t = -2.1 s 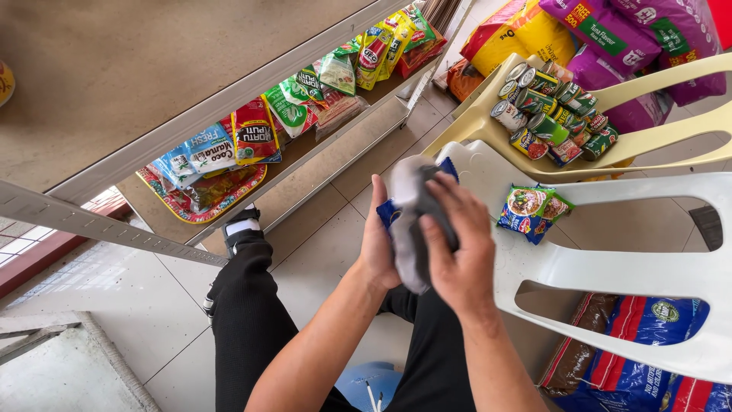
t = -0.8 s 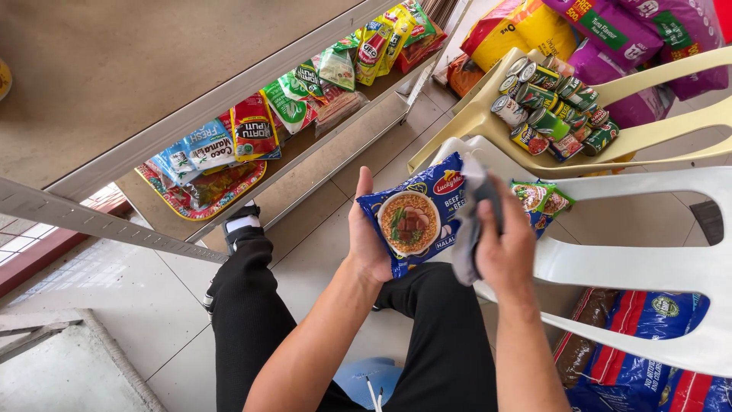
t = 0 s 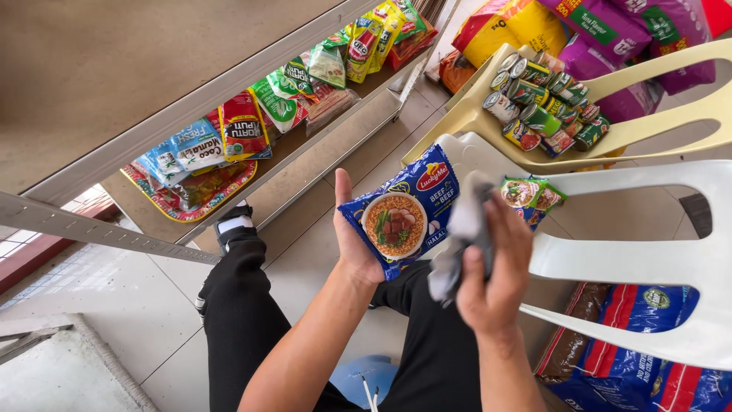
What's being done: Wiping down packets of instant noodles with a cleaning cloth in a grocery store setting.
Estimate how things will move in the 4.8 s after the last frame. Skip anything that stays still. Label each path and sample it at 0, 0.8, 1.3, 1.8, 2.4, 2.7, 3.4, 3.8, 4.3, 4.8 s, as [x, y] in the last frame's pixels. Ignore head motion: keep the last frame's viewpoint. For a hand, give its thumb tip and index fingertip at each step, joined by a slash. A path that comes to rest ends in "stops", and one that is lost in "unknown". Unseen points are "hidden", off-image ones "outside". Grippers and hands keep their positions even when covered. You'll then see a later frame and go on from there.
blue instant noodle packet: [404, 214] [403, 212] [411, 229] [422, 189] [401, 219] [418, 202] [401, 191] [396, 212] [399, 212] [428, 172]
gray and white cleaning cloth: [467, 237] [421, 251] [464, 233] [392, 249] [420, 219] [410, 219] [402, 231] [426, 227] [443, 215] [393, 226]
left hand: [335, 170]/[430, 173] [332, 177]/[441, 176] [332, 180]/[436, 184] [350, 172]/[442, 182] [389, 175]/[443, 179] [387, 181]/[435, 184] [353, 176]/[423, 181] [346, 172]/[421, 176] [334, 173]/[420, 172] [346, 178]/[423, 179]
right hand: [472, 244]/[491, 203] [425, 273]/[435, 232] [469, 225]/[482, 193] [398, 269]/[403, 223] [430, 210]/[438, 171] [412, 222]/[425, 179] [389, 251]/[406, 208] [426, 235]/[437, 194] [446, 210]/[459, 174] [388, 244]/[397, 196]

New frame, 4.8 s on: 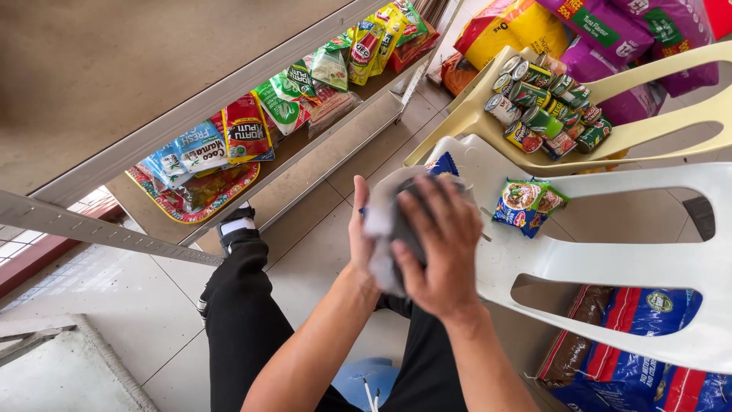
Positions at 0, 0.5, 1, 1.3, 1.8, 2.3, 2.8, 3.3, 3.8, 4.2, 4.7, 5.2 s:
blue instant noodle packet: [435, 174] [438, 174] [417, 184] [435, 179] [431, 175] [406, 225] [432, 221] [435, 192] [415, 212] [397, 230] [416, 195] [412, 218]
gray and white cleaning cloth: [400, 227] [389, 232] [386, 244] [392, 238] [400, 221] [442, 206] [463, 225] [395, 250] [468, 214] [419, 215] [400, 247] [456, 218]
left hand: [352, 179]/[430, 181] [367, 179]/[426, 175] [356, 179]/[420, 193] [363, 184]/[416, 203] [369, 176]/[427, 192] [370, 174]/[440, 182] [387, 181]/[439, 183] [397, 192]/[435, 202] [378, 175]/[437, 182] [394, 189]/[433, 189] [384, 182]/[427, 188] [390, 184]/[435, 187]
right hand: [395, 245]/[405, 198] [384, 257]/[384, 209] [385, 269]/[381, 223] [398, 256]/[405, 207] [411, 235]/[423, 188] [442, 208]/[452, 170] [464, 209]/[464, 180] [413, 272]/[414, 221] [472, 210]/[490, 179] [416, 217]/[428, 176] [406, 265]/[418, 219] [452, 219]/[467, 183]

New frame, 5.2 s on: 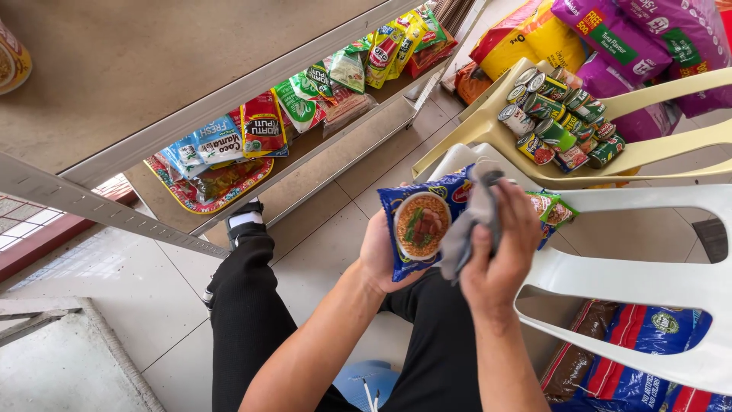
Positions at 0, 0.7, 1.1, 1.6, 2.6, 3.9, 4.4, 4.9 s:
blue instant noodle packet: [427, 221] [439, 187] [411, 206] [466, 232] [442, 230] [433, 227] [414, 228] [415, 190]
gray and white cleaning cloth: [474, 223] [412, 232] [420, 235] [431, 266] [476, 222] [500, 212] [446, 222] [407, 243]
left hand: [406, 187]/[452, 191] [398, 184]/[444, 193] [391, 180]/[442, 187] [449, 228]/[442, 190] [386, 178]/[465, 193] [403, 197]/[455, 189] [396, 186]/[444, 189] [369, 181]/[415, 188]
right hand: [471, 225]/[486, 189] [423, 244]/[433, 200] [420, 254]/[425, 210] [466, 223]/[454, 202] [489, 216]/[498, 183] [502, 197]/[519, 169] [438, 219]/[450, 180] [410, 255]/[411, 212]

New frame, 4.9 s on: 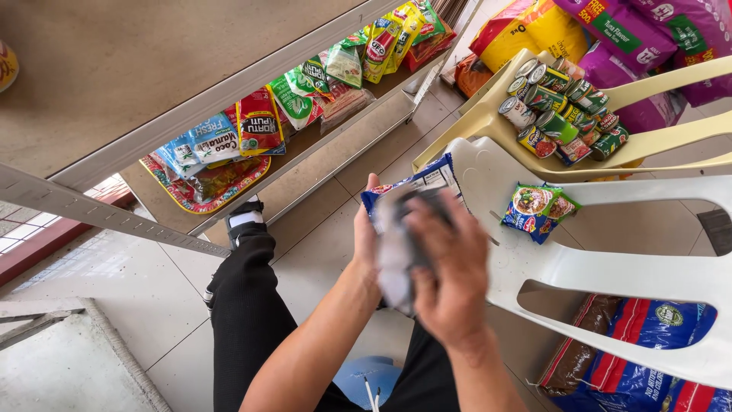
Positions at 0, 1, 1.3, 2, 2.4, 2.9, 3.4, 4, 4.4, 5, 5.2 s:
blue instant noodle packet: [414, 189] [438, 231] [455, 194] [469, 181] [472, 181] [463, 180] [424, 229] [416, 199] [410, 211] [415, 204] [415, 210]
gray and white cleaning cloth: [406, 243] [491, 212] [391, 239] [421, 224] [417, 228] [411, 223] [460, 220] [397, 251] [464, 246] [430, 243] [479, 228]
left hand: [368, 180]/[414, 186] [407, 185]/[461, 177] [392, 184]/[442, 172] [409, 186]/[453, 182] [404, 195]/[441, 193] [390, 197]/[424, 196] [401, 184]/[445, 185] [368, 179]/[431, 194] [353, 173]/[436, 170] [352, 175]/[438, 178] [348, 173]/[427, 178]
right hand: [409, 254]/[410, 211] [496, 195]/[511, 167] [383, 274]/[379, 228] [421, 239]/[433, 195] [416, 240]/[421, 200] [407, 245]/[414, 203] [462, 210]/[470, 182] [392, 284]/[393, 243] [459, 263]/[463, 232] [427, 260]/[434, 224] [486, 218]/[499, 190]

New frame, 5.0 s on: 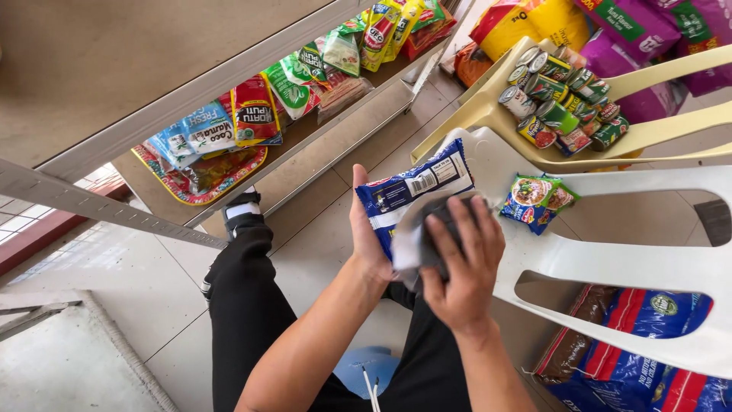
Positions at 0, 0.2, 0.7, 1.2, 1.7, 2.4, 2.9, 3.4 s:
blue instant noodle packet: [416, 197] [417, 203] [424, 191] [415, 210] [407, 218] [413, 205] [413, 212] [405, 196]
gray and white cleaning cloth: [432, 237] [483, 221] [389, 251] [463, 210] [450, 198] [442, 222] [448, 203] [407, 252]
left hand: [352, 167]/[441, 170] [348, 165]/[429, 170] [357, 170]/[430, 188] [360, 170]/[440, 178] [364, 172]/[442, 175] [365, 171]/[443, 180] [372, 172]/[441, 174] [384, 191]/[403, 172]
right hand: [429, 254]/[436, 217] [490, 211]/[504, 182] [378, 288]/[372, 243] [459, 225]/[471, 187] [443, 203]/[463, 163] [438, 243]/[452, 199] [451, 190]/[462, 158] [424, 235]/[418, 198]

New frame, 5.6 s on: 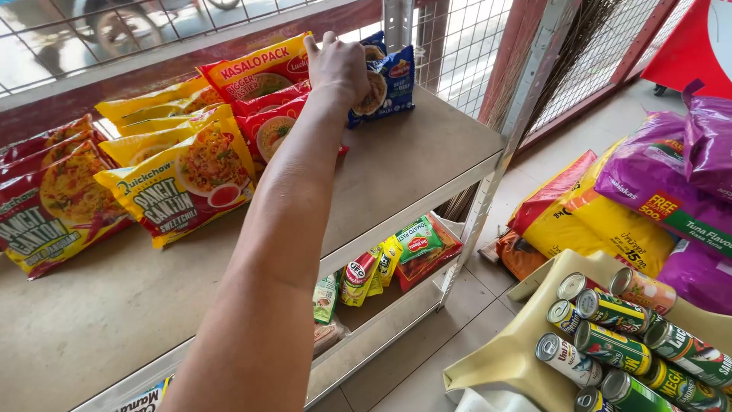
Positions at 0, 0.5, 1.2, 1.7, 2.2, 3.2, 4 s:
blue instant noodle packet: [382, 87] [374, 56] hidden hidden hidden hidden hidden
left hand: [352, 75]/[357, 70] [386, 94]/[382, 93] outside outside outside outside outside

